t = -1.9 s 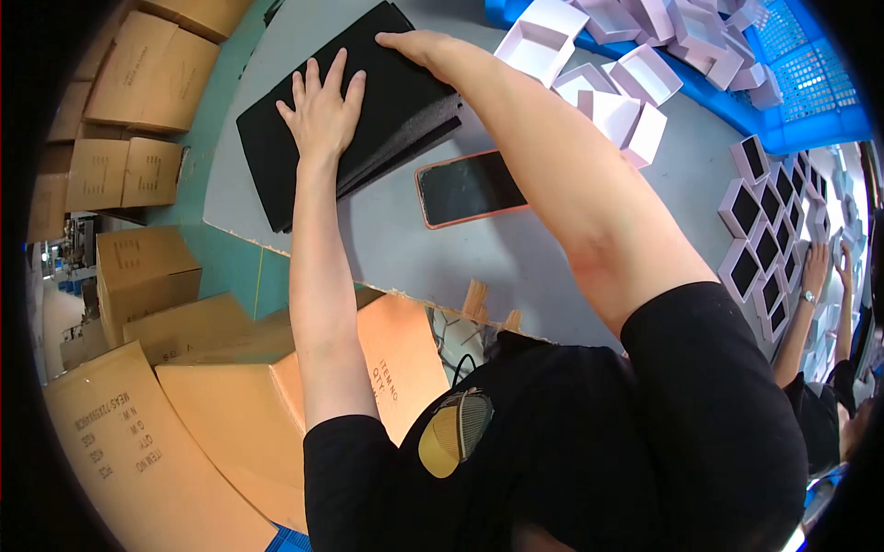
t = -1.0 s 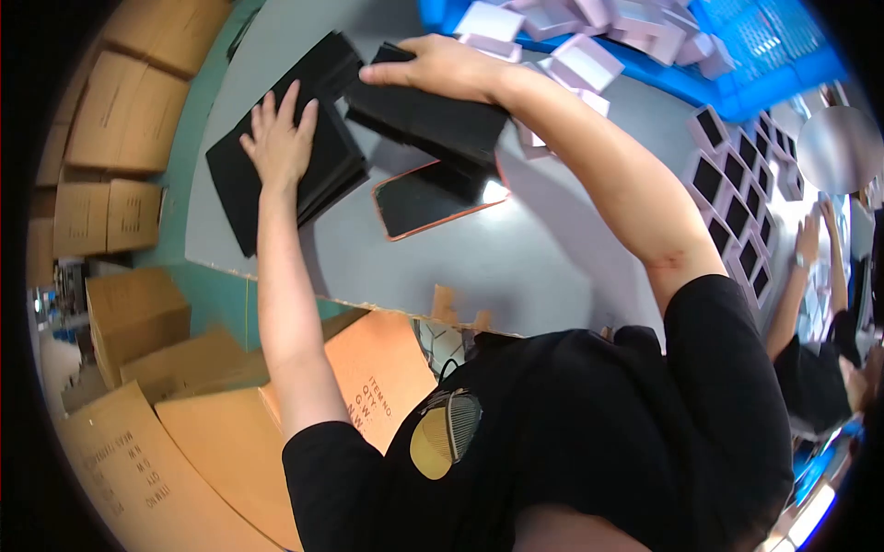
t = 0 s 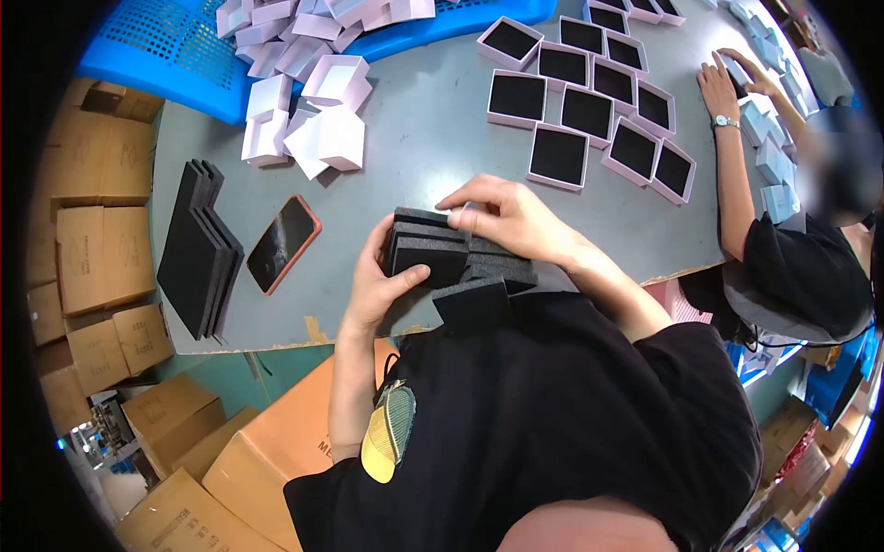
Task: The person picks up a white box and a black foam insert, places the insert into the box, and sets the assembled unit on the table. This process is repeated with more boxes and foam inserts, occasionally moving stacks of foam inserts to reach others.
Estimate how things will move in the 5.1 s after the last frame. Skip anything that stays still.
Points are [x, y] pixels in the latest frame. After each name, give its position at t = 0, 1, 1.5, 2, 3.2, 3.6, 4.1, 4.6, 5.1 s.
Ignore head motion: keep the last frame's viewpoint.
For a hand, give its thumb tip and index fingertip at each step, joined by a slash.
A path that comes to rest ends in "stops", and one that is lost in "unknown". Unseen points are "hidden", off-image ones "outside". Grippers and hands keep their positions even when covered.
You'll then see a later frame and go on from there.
white box: hidden [330, 136] [360, 138] [481, 128] [528, 116] [581, 128] stops
white box: hidden hidden hidden [340, 127] [340, 127] [339, 119] [456, 145] [473, 152] [611, 117]
black foam insert: hidden hidden [526, 213] [540, 135] [525, 114] [582, 127] stops
black foam insert: hidden hidden hidden hidden hidden hidden [505, 128] [474, 153] [611, 116]
stack of black foam inserts: [431, 255] [405, 274] stops
left hand: [430, 270]/[406, 214] [336, 212]/[308, 150] [346, 169]/[337, 106] [461, 173]/[479, 91] [341, 179]/[341, 115] [326, 164]/[306, 104] [448, 187]/[441, 128] [458, 191]/[448, 123] [325, 168]/[317, 160]
right hand: [454, 217]/[445, 204] [489, 247]/[474, 209] [504, 204]/[490, 188] [536, 122]/[520, 96] [524, 147]/[519, 145] [482, 259]/[474, 236] [510, 95]/[508, 87] [480, 162]/[469, 153] [512, 253]/[503, 234]

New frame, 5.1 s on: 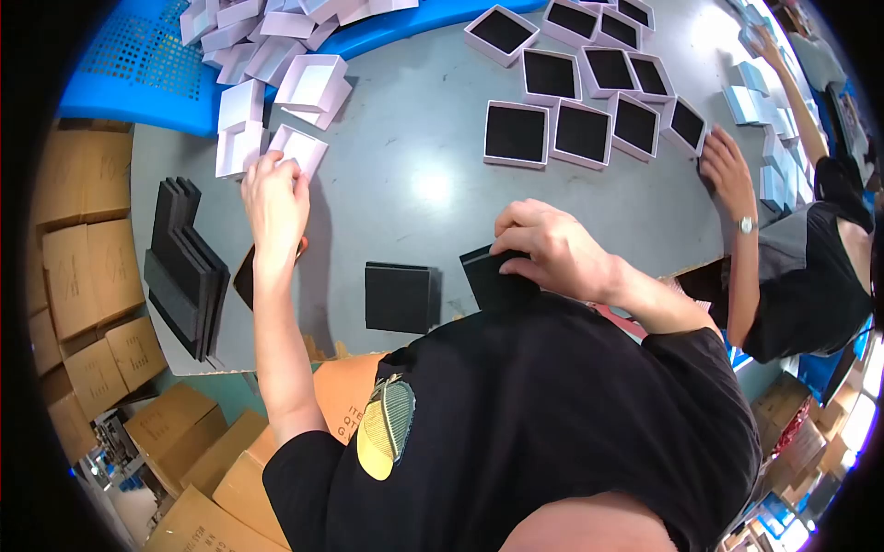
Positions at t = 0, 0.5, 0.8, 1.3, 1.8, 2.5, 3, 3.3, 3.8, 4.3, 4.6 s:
white box: [297, 152] [444, 177] [440, 169] [454, 160] [613, 122] stops
white box: [311, 83] [311, 83] [311, 83] [311, 83] [317, 76] [439, 176] [498, 151] [571, 125] stops
white box: hidden hidden hidden [313, 105] [313, 105] [313, 105] [320, 95] [330, 102] [396, 195] [461, 153] [488, 126]
white box: [239, 150] [239, 150] [239, 150] [239, 150] [239, 150] [239, 150] [239, 150] [239, 150] [239, 150] [239, 150] [272, 145]
black foam insert: [495, 273] [445, 147] [440, 167] [451, 160] [613, 121] stops
black foam insert: hidden [505, 227] [505, 227] [505, 227] [504, 226] [438, 173] [494, 148] [571, 124] stops
black foam insert: hidden [503, 276] [503, 276] [503, 276] [503, 276] [503, 276] [503, 276] [501, 284] [396, 186] [457, 155] [489, 122]
left hand: [304, 180]/[295, 172] [442, 200]/[403, 105] [454, 197]/[424, 107] [453, 200]/[438, 108] [331, 91]/[288, 73] [450, 209]/[401, 111] [345, 104]/[315, 82] [343, 110]/[312, 70] [407, 214]/[374, 143] [281, 144]/[216, 141] [294, 159]/[246, 128]
right hand: [510, 268]/[500, 249] [463, 129]/[464, 119] [447, 147]/[450, 139] [483, 181]/[458, 170] [519, 210]/[516, 195] [440, 147]/[443, 145] [501, 184]/[503, 175] [515, 268]/[507, 252] [405, 155]/[400, 146] [479, 139]/[482, 137] [393, 285]/[372, 270]

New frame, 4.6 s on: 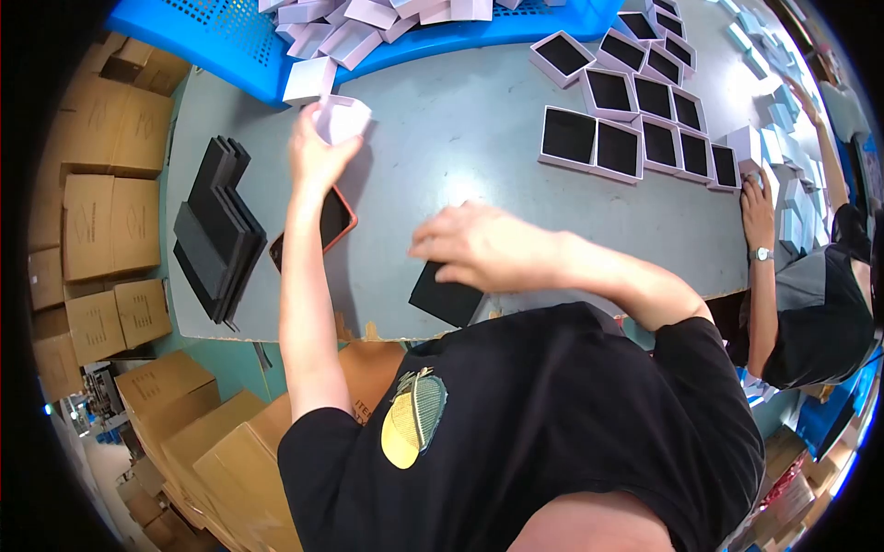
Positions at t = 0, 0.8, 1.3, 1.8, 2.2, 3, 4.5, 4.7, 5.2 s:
white box: [341, 121] [502, 200] [524, 180] [611, 173] stops
white box: hidden [456, 115] [456, 115] [460, 109] [456, 185] [563, 131] stops
white box: [309, 80] [309, 80] [309, 80] [309, 80] [309, 80] [289, 104] [490, 160] [507, 163] [507, 163]
black foam insert: [445, 294] [513, 163] [522, 180] [611, 172] stops
black foam insert: hidden hidden [446, 299] [445, 312] [456, 173] [564, 131] stops
black foam insert: hidden hidden hidden hidden [425, 293] [422, 300] [488, 159] [507, 162] [507, 162]
black foam insert: hidden hidden hidden hidden hidden hidden [402, 302] [402, 302] [467, 265]
black foam insert: hidden hidden hidden hidden hidden hidden [383, 274] [383, 274] [461, 225]
left hand: [360, 139]/[316, 101] [499, 223]/[491, 134] [486, 203]/[494, 140] [449, 140]/[454, 75] [451, 213]/[427, 159] [319, 118]/[339, 73] [450, 196]/[429, 143] [330, 158]/[327, 137] [349, 66]/[337, 44]
right hand: [449, 267]/[430, 250] [535, 146]/[534, 136] [531, 154]/[531, 148] [451, 297]/[444, 284] [458, 149]/[454, 143] [414, 289]/[400, 276] [493, 148]/[498, 148] [410, 279]/[391, 265] [474, 259]/[467, 237]

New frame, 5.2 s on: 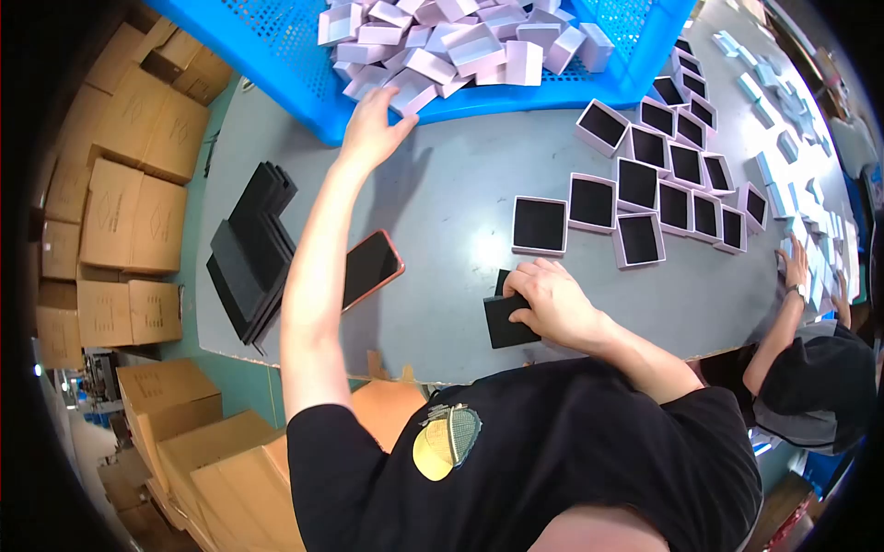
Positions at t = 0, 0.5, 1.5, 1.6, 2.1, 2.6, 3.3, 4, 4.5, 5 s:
white box: [704, 217] [704, 217] [704, 217] [704, 217] [704, 217] [704, 217] [762, 237] hidden hidden hidden
white box: [410, 92] [458, 208] [512, 194] [512, 194] [512, 194] [512, 194] [667, 186] [698, 160] hidden hidden
white box: hidden [385, 87] [404, 114] [435, 145] [512, 285] [552, 283] [694, 238] [708, 201] hidden hidden
black foam insert: [704, 217] [704, 217] [704, 217] [704, 217] [704, 217] [704, 217] [762, 237] hidden hidden hidden
black foam insert: [510, 320] [492, 196] [512, 194] [512, 194] [512, 194] [512, 194] [667, 186] [698, 160] hidden hidden
black foam insert: [507, 283] [524, 284] [538, 309] [548, 305] [506, 280] [526, 278] [665, 234] [693, 202] hidden hidden
bunch of white boxes: hidden hidden hidden hidden hidden hidden hidden [480, 21] [451, 14] [463, 49]
left hand: [409, 117]/[398, 93] [458, 234]/[445, 171] [381, 132]/[374, 130] [398, 168]/[387, 166] [487, 307]/[458, 228] [505, 301]/[484, 205] [654, 223]/[662, 181] [683, 177]/[681, 159] [345, 12]/[333, 4] outside
right hand: [516, 315]/[512, 295] [518, 186]/[520, 173] [521, 294]/[524, 289] [530, 297]/[525, 287] [503, 257]/[506, 254] [525, 269]/[523, 256] [735, 255]/[757, 237] [692, 246]/[705, 222] outside outside

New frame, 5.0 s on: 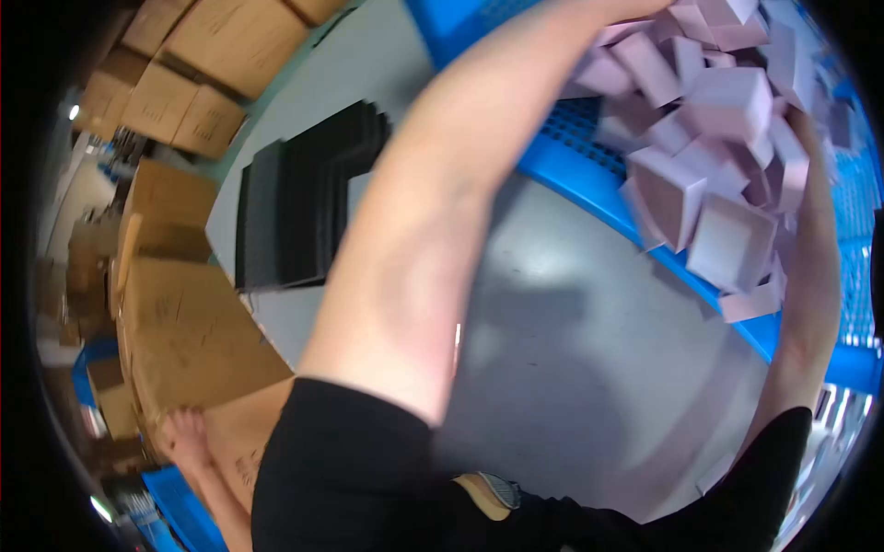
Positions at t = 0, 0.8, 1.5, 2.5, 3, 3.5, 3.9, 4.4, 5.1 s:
bunch of white boxes: [704, 152] [630, 292] stops
stack of black foam inserts: hidden hidden [346, 137] [309, 147] [228, 171] [245, 174] [256, 168] [232, 487] outside
black foam strip: hidden hidden [256, 172] [256, 172] [244, 220] [257, 227] [219, 207] [237, 451] [558, 518]
left hand: outside [490, 120]/[519, 79] [302, 202]/[281, 163] [290, 198]/[265, 151] [234, 185]/[240, 192] [239, 183]/[246, 186] [198, 192]/[205, 189] [225, 412]/[234, 404] [554, 507]/[562, 495]
right hand: [806, 84]/[791, 69] [803, 384]/[805, 343] [320, 113]/[348, 120] [293, 139]/[315, 117] [216, 158]/[239, 151] [248, 161]/[261, 160] [248, 161]/[281, 149] [214, 508]/[216, 436] outside/[544, 551]

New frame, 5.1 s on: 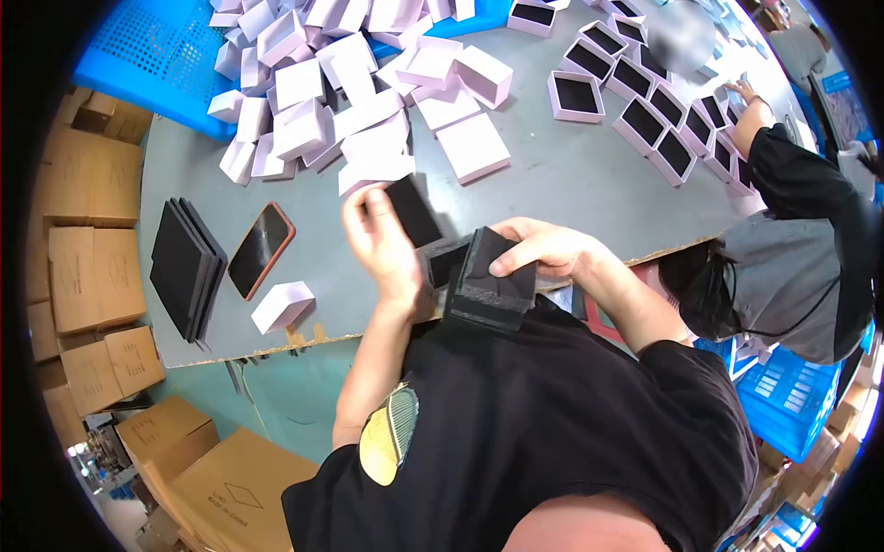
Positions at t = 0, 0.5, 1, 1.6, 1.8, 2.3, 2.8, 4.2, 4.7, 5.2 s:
stack of black foam inserts: [493, 280] [498, 226] [541, 208] [546, 178] stops
black foam strip: [414, 214] [414, 255] stops
white box: [283, 306] [283, 306] [355, 244] [370, 208] stops
white box: [483, 76] [483, 76] [483, 76] [483, 76] [483, 76] [495, 75] [532, 88] hidden [601, 81] hidden
black foam insert: hidden hidden hidden [540, 213] [545, 213] [558, 125] [534, 58] hidden hidden hidden
white box: hidden hidden hidden hidden hidden hidden [440, 49] [525, 87] [564, 60] [564, 60]
black foam insert: hidden hidden hidden hidden hidden [528, 230] [528, 230] [525, 82] [565, 53] [565, 53]
white box: hidden hidden hidden [464, 85] [464, 85] [464, 85] [464, 85] [464, 85] [464, 85] [479, 50]
black foam insert: hidden hidden hidden hidden hidden hidden hidden [527, 208] [527, 208] [545, 137]
left hand: [370, 194]/[373, 187] [338, 268]/[335, 237] [333, 244]/[326, 214] [489, 54]/[511, 50] [512, 44]/[529, 37] [510, 58]/[516, 54] [514, 105]/[525, 31] [507, 110]/[518, 33] [404, 79]/[475, 65] [442, 83]/[483, 35]
right hand: [494, 273]/[466, 259] [496, 224]/[470, 184] [540, 218]/[511, 184] [540, 204]/[544, 179] [546, 203]/[547, 185] [575, 107]/[561, 104] [547, 48]/[550, 42] [527, 69]/[529, 61] [550, 97]/[551, 83] [567, 116]/[567, 109]

